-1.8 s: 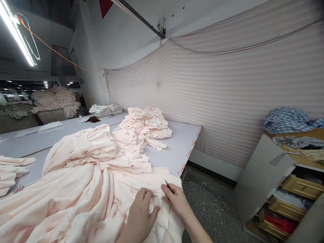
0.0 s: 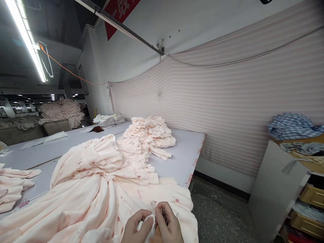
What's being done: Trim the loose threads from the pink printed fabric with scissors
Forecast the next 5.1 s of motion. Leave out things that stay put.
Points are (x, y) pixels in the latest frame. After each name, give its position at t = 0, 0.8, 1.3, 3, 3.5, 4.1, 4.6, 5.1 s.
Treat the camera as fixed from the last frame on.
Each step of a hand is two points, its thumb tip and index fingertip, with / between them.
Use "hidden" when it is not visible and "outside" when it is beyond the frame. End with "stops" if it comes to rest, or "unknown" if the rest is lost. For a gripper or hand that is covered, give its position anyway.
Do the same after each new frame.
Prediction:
small black thread snips: (165, 216) (168, 224) (224, 205) (122, 192) (134, 166) (181, 229) outside (167, 242)
pink printed fabric: (106, 213) (106, 216) (107, 216) hidden (84, 196) (83, 227) (84, 238) (86, 228)
left hand: (153, 216)/(155, 222) (154, 222)/(154, 226) (147, 218)/(150, 217) unknown
right hand: (157, 207)/(157, 217) (155, 220)/(155, 211) (214, 199)/(216, 198) (120, 195)/(116, 197) (130, 165)/(131, 164) (173, 225)/(172, 233) outside (159, 238)/(163, 224)

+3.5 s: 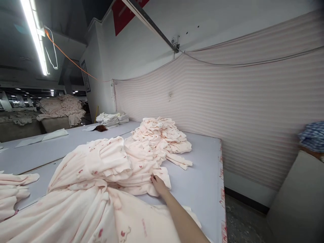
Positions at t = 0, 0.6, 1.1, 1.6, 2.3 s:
small black thread snips: (154, 178) outside outside outside outside
pink printed fabric: (96, 219) outside outside outside outside
right hand: (150, 176)/(150, 175) outside outside outside outside

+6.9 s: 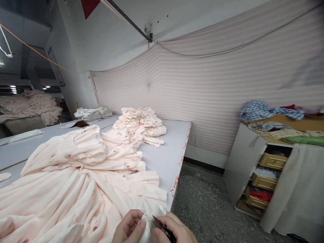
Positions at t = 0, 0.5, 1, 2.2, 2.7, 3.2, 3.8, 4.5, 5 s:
small black thread snips: hidden hidden (170, 205) (169, 204) (165, 219) (161, 223) (152, 217) (154, 216) (167, 200)
pink printed fabric: hidden hidden (89, 210) (90, 212) (86, 216) (84, 220) (83, 213) (82, 209) (80, 213)

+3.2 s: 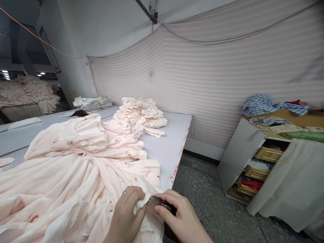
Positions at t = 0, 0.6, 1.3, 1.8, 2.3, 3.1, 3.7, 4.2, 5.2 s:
small black thread snips: (164, 204) (155, 199) (157, 198) (168, 185) (155, 170) (154, 173) (143, 181) stops
pink printed fabric: (90, 199) (89, 193) (89, 190) (87, 193) (92, 183) (96, 175) (87, 180) (85, 180) (88, 179)
left hand: (138, 202)/(143, 202) (143, 191)/(140, 193) (137, 189)/(137, 193) (103, 171)/(105, 174) (142, 171)/(141, 164) unknown
right hand: (156, 207)/(151, 200) (147, 197)/(147, 192) (146, 198)/(145, 196) (160, 182)/(161, 186) (150, 168)/(148, 170) (149, 172)/(147, 174) (138, 183)/(136, 176) (138, 178)/(135, 178) (139, 179)/(138, 178)

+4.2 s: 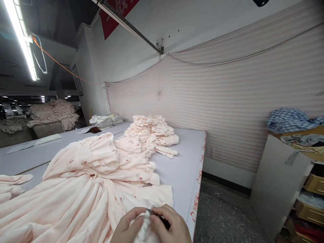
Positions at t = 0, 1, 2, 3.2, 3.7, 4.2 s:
small black thread snips: (158, 217) (158, 215) (163, 219) (165, 216) (186, 199) (171, 188)
pink printed fabric: (96, 212) (100, 212) (101, 208) (103, 207) (107, 212) (111, 217)
left hand: (144, 215)/(146, 213) (145, 215)/(148, 213) (148, 210)/(150, 212) (151, 214)/(151, 209) unknown
right hand: (153, 214)/(150, 213) (154, 215)/(153, 214) (158, 220)/(156, 210) (160, 213)/(156, 212) (177, 194)/(177, 197) (165, 188)/(164, 190)

